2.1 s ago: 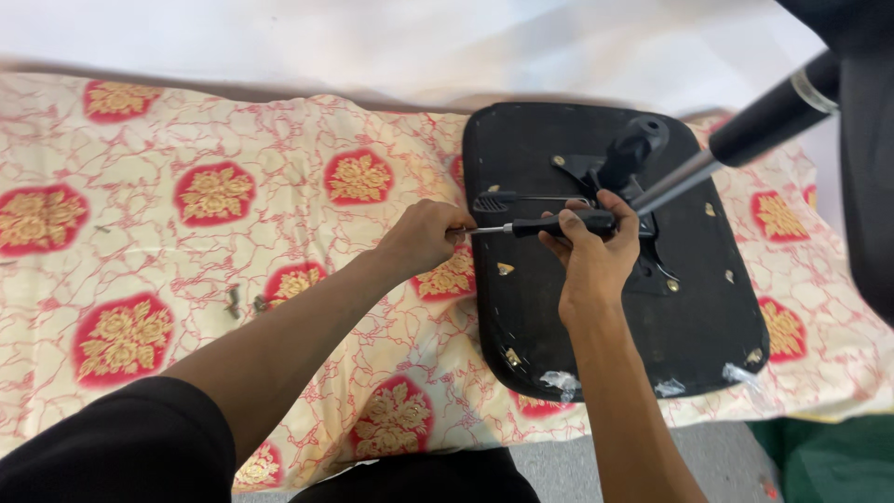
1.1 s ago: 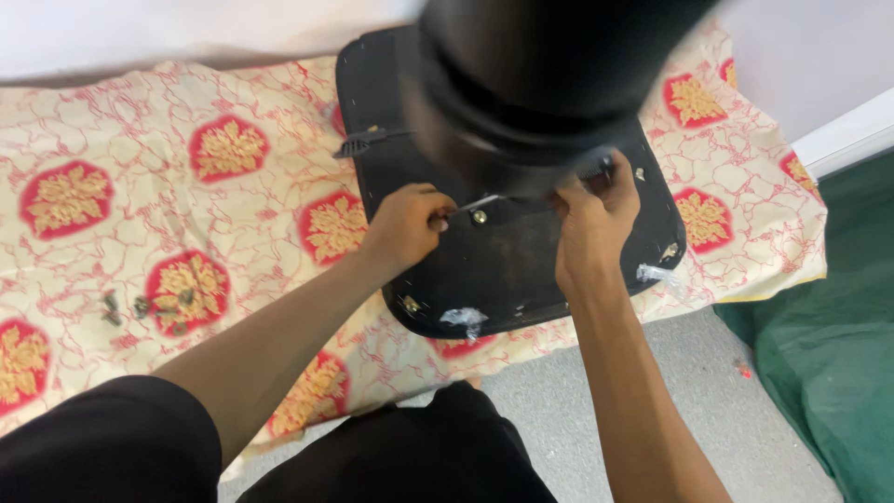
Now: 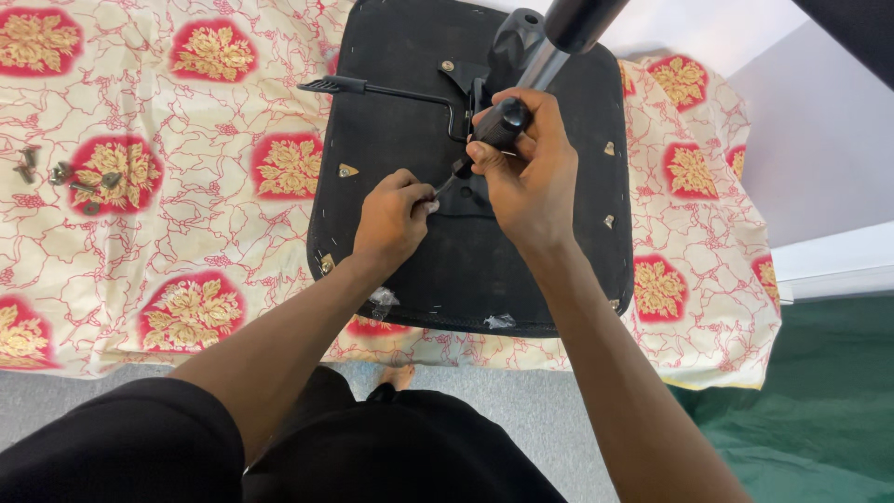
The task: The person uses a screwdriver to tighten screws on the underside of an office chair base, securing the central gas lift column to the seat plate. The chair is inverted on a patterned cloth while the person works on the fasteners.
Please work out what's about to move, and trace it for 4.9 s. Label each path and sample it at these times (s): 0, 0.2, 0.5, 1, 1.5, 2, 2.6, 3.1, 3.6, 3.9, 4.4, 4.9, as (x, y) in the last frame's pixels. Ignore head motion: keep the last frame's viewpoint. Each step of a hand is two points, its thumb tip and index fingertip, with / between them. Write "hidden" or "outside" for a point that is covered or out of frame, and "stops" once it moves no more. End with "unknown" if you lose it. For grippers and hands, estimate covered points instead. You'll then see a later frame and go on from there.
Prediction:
black-handled screwdriver: (479, 148) (478, 147) (469, 142) (471, 141) (456, 163) (460, 140) (437, 130) (463, 171) (588, 192) (601, 187) (587, 166) (593, 160)
left hand: (433, 201)/(434, 194) (435, 201)/(434, 193) (444, 204)/(431, 202) (440, 202)/(430, 202) (436, 201)/(434, 199) (438, 204)/(432, 202) (438, 209)/(430, 194) (440, 210)/(438, 203) (521, 228)/(518, 221) (527, 224)/(523, 215) (530, 212)/(524, 204) (534, 211)/(524, 204)
right hand: (469, 138)/(497, 96) (465, 141)/(489, 88) (451, 136)/(469, 97) (465, 152)/(472, 110) (427, 169)/(457, 138) (446, 127)/(436, 127) (407, 111)/(407, 125) (445, 138)/(446, 150) (591, 177)/(603, 167) (636, 157)/(642, 150) (612, 133)/(617, 127) (613, 121)/(615, 127)

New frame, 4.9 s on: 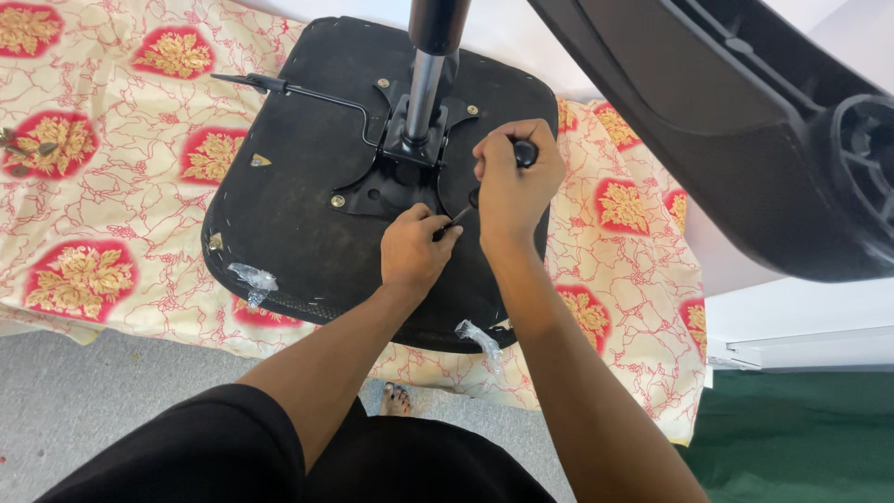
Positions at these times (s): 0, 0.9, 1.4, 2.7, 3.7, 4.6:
black-handled screwdriver: (497, 179) (477, 185) (490, 183) (477, 180) (488, 188) (485, 187)
right hand: (495, 134)/(494, 139) (465, 160)/(467, 147) (493, 131)/(485, 138) (475, 181)/(466, 135) (467, 168)/(500, 158) (484, 184)/(487, 152)

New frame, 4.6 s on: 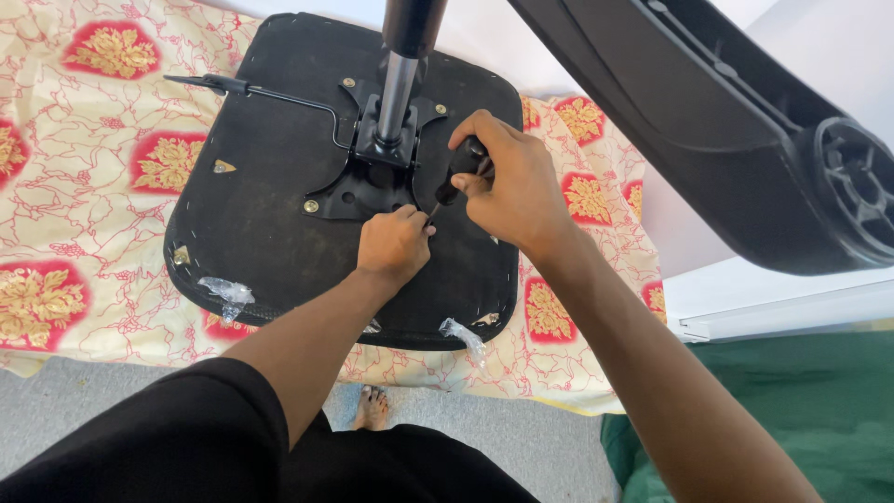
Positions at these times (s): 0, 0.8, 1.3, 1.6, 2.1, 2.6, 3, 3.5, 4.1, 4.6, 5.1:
black-handled screwdriver: (455, 179) (465, 187) (456, 189) (446, 176) (454, 182) (461, 189) (469, 192) (453, 183) (510, 176) (550, 145) (539, 115)
left hand: (430, 225)/(422, 227) (429, 229)/(423, 231) (433, 227)/(421, 234) (432, 226)/(422, 230) (430, 226)/(420, 230) (429, 228)/(421, 232) (432, 229)/(423, 230) (429, 229)/(418, 223) (430, 225)/(425, 218) (465, 204)/(457, 192) (491, 155)/(487, 132)
right hand: (458, 178)/(460, 146) (471, 190)/(460, 172) (461, 193)/(457, 156) (458, 180)/(429, 160) (455, 184)/(448, 158) (442, 187)/(458, 156) (452, 182)/(485, 151) (428, 179)/(461, 154) (498, 166)/(519, 154) (540, 139)/(565, 113) (550, 109)/(569, 79)

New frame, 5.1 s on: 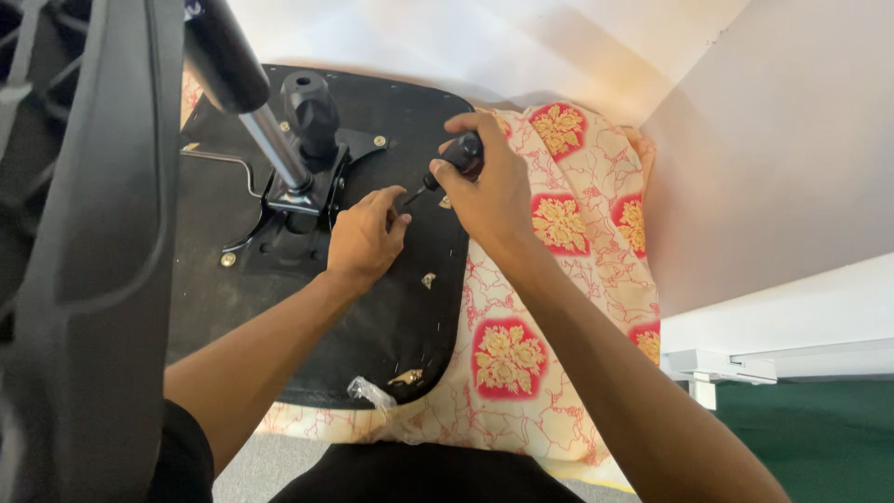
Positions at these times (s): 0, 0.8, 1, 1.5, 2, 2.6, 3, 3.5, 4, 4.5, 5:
black-handled screwdriver: (441, 170) (420, 88) (415, 86) (408, 81) (406, 76) (399, 71) (405, 77) (401, 75) (389, 80) hidden hidden
left hand: (408, 216)/(401, 191) (397, 143)/(384, 143) (393, 142)/(389, 144) (395, 139)/(392, 144) (405, 131)/(396, 140) (409, 124)/(403, 140) (411, 122)/(397, 114) (410, 132)/(406, 135) (419, 94)/(379, 63) (424, 63)/(409, 61) (412, 50)/(417, 78)
right hand: (436, 168)/(450, 132) (416, 82)/(420, 47) (409, 75)/(413, 38) (397, 75)/(401, 39) (386, 71)/(399, 34) (375, 75)/(397, 38) (383, 76)/(406, 44) (381, 30)/(390, 44) (380, 16)/(389, 38) (385, 9)/(391, 33) (387, 4)/(392, 28)

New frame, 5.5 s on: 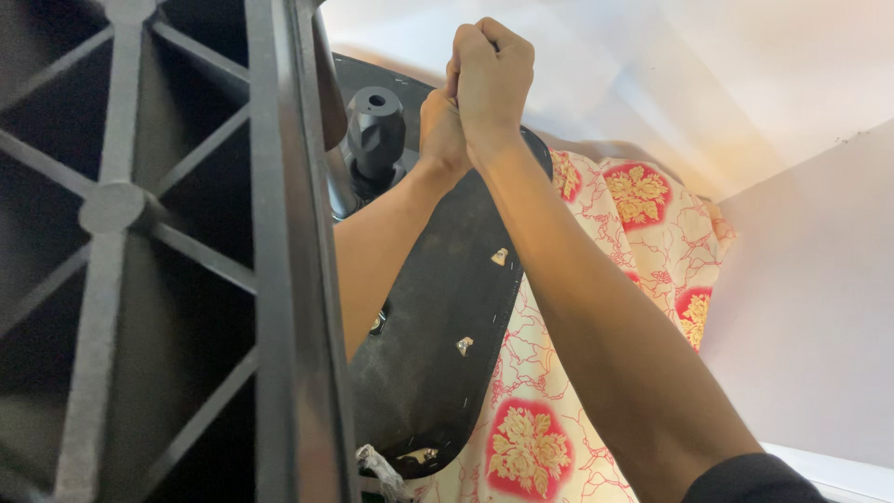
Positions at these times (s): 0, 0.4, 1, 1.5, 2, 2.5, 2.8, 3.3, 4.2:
black-handled screwdriver: hidden (478, 109) (460, 86) (456, 83) (467, 76) (451, 78) (453, 72) (455, 82) (463, 86)
left hand: (495, 101)/(487, 105) (488, 133)/(487, 120) (486, 124)/(488, 111) (482, 99)/(451, 72) (495, 85)/(478, 77) (487, 86)/(483, 102) (485, 91)/(489, 98) (479, 112)/(478, 119) (481, 112)/(482, 128)
right hand: (467, 42)/(464, 71) (462, 70)/(464, 80) (437, 73)/(436, 64) (428, 67)/(437, 65) (449, 86)/(453, 49) (450, 87)/(446, 44) (453, 87)/(451, 44) (448, 88)/(459, 45) (457, 98)/(474, 51)

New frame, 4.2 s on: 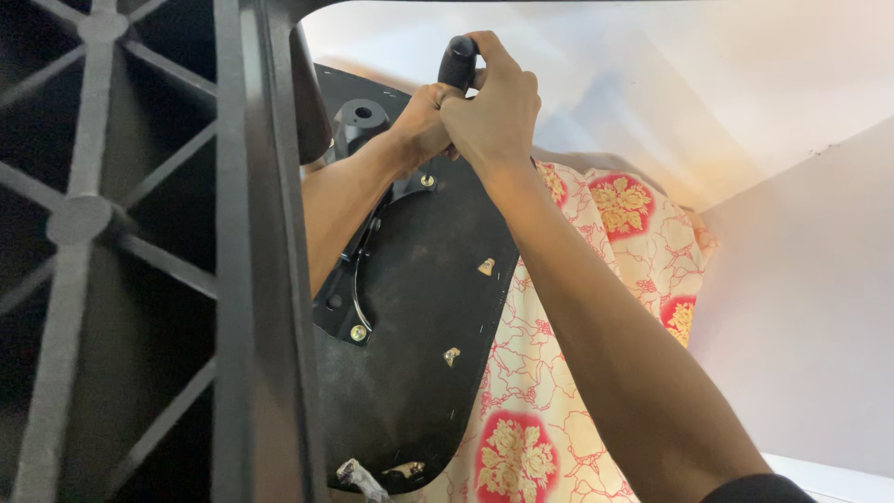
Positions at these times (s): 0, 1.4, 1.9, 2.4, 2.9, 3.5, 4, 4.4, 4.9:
black-handled screwdriver: (453, 81) (449, 81) (451, 81) (458, 91) (510, 177) (518, 229) (519, 213) stops
left hand: (472, 107)/(472, 124) (457, 91)/(457, 110) (454, 89)/(463, 112) (479, 112)/(465, 114) (420, 210)/(425, 176) (451, 281)/(454, 268) (471, 257)/(477, 249) (473, 261)/(477, 253) (474, 260)/(478, 256)
right hand: (447, 93)/(463, 45) (436, 92)/(459, 53) (434, 93)/(464, 54) (437, 97)/(476, 72) (510, 152)/(544, 138) (518, 209)/(548, 182) (512, 199)/(543, 174) (514, 202)/(541, 177) (505, 202)/(531, 180)

